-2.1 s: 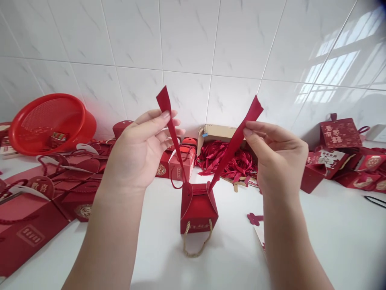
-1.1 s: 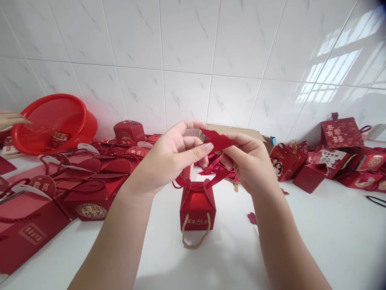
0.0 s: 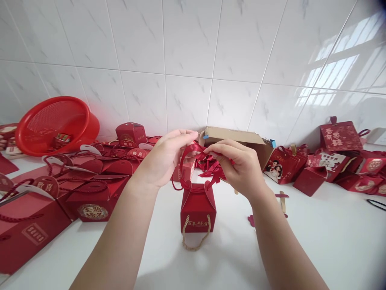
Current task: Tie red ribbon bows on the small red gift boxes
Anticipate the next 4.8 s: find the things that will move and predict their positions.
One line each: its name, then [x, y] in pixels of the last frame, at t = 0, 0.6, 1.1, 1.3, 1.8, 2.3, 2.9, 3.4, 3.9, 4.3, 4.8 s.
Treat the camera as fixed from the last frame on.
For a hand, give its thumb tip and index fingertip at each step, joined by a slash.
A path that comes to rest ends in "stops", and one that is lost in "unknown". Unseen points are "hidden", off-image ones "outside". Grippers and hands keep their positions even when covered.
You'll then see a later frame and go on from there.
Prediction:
red satin ribbon: [195, 151] [207, 145] [201, 171] [200, 185] [198, 188] [198, 188] [199, 190] [199, 191] stops
left hand: [201, 132]/[200, 137] [200, 131]/[199, 123] [169, 157]/[172, 151] [150, 169]/[154, 164] [178, 188]/[181, 184] [187, 189]/[189, 185] [185, 191]/[184, 188] [180, 196]/[181, 192] [178, 195]/[181, 190] [183, 193]/[179, 191] [194, 189]/[189, 188]
right hand: [217, 152]/[203, 155] [221, 143]/[212, 139] [244, 170]/[243, 177] [257, 180]/[249, 181] [222, 181]/[221, 185] [210, 193]/[213, 195] [216, 192]/[218, 194] [221, 197]/[224, 197] [224, 198]/[227, 197] [227, 200]/[230, 199] [217, 182]/[214, 181]

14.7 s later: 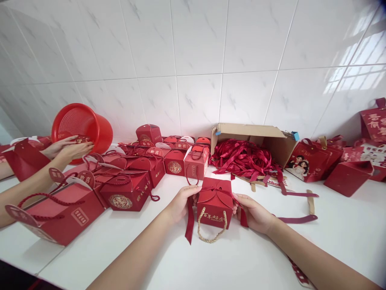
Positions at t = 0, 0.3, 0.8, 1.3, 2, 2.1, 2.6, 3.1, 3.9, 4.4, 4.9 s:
red satin ribbon: [216, 190] [216, 190] [216, 190] [215, 190] [215, 190] [214, 190] [214, 190] [222, 170] [216, 173] [213, 177] [211, 181]
left hand: [200, 185]/[205, 188] [201, 186]/[205, 189] [200, 185]/[204, 189] [200, 186]/[205, 188] [197, 183]/[201, 182] [196, 183]/[201, 182] [194, 180]/[193, 189] [223, 179]/[213, 174] [207, 167]/[207, 167] [204, 172]/[204, 160] [207, 179]/[196, 180]
right hand: [233, 194]/[236, 208] [233, 194]/[236, 208] [233, 194]/[236, 207] [232, 194]/[235, 207] [234, 192]/[237, 205] [234, 191]/[238, 204] [241, 184]/[247, 196] [232, 160]/[236, 168] [216, 177]/[214, 168] [211, 179]/[215, 184] [209, 177]/[213, 182]

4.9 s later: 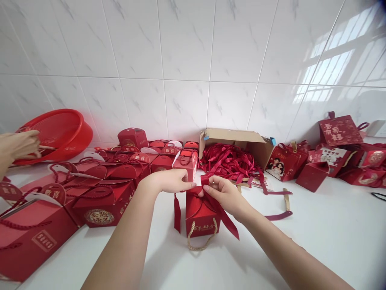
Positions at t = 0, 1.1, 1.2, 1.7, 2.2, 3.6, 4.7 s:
small red gift box with gold rope handle: [203, 213] [201, 219] [201, 220] [201, 219] [201, 220] [203, 235] [187, 238]
red satin ribbon: [201, 188] [204, 188] [203, 188] [202, 189] [203, 188] [199, 199] [184, 211]
left hand: [197, 186]/[186, 188] [215, 173]/[195, 184] [216, 171]/[202, 183] [214, 176]/[207, 176] [198, 187]/[197, 187] [193, 197]/[193, 193] [177, 211]/[183, 213]
right hand: [200, 184]/[203, 189] [204, 193]/[203, 195] [204, 194]/[202, 198] [201, 184]/[208, 198] [204, 184]/[209, 180] [198, 195]/[203, 209] [192, 208]/[188, 217]

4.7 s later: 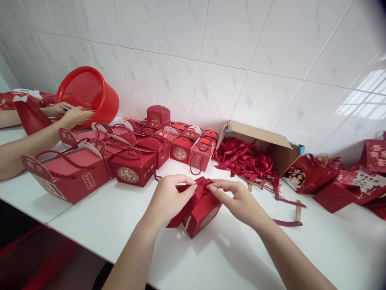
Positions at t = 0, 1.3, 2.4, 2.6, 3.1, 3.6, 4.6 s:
small red gift box with gold rope handle: [201, 209] [195, 216] [198, 219] stops
red satin ribbon: [201, 187] [202, 201] [203, 206] [202, 206] [202, 203] [202, 201] [205, 204]
left hand: [195, 186]/[199, 189] [197, 193]/[199, 195] [202, 203]/[198, 207] [204, 200]/[197, 209] [205, 190]/[206, 203] [203, 196]/[207, 201] [207, 194]/[203, 204]
right hand: [210, 187]/[204, 193] [225, 213]/[208, 218] [219, 204]/[199, 212] [217, 202]/[199, 213] [216, 202]/[200, 215] [216, 200]/[201, 215] [217, 199]/[201, 215]

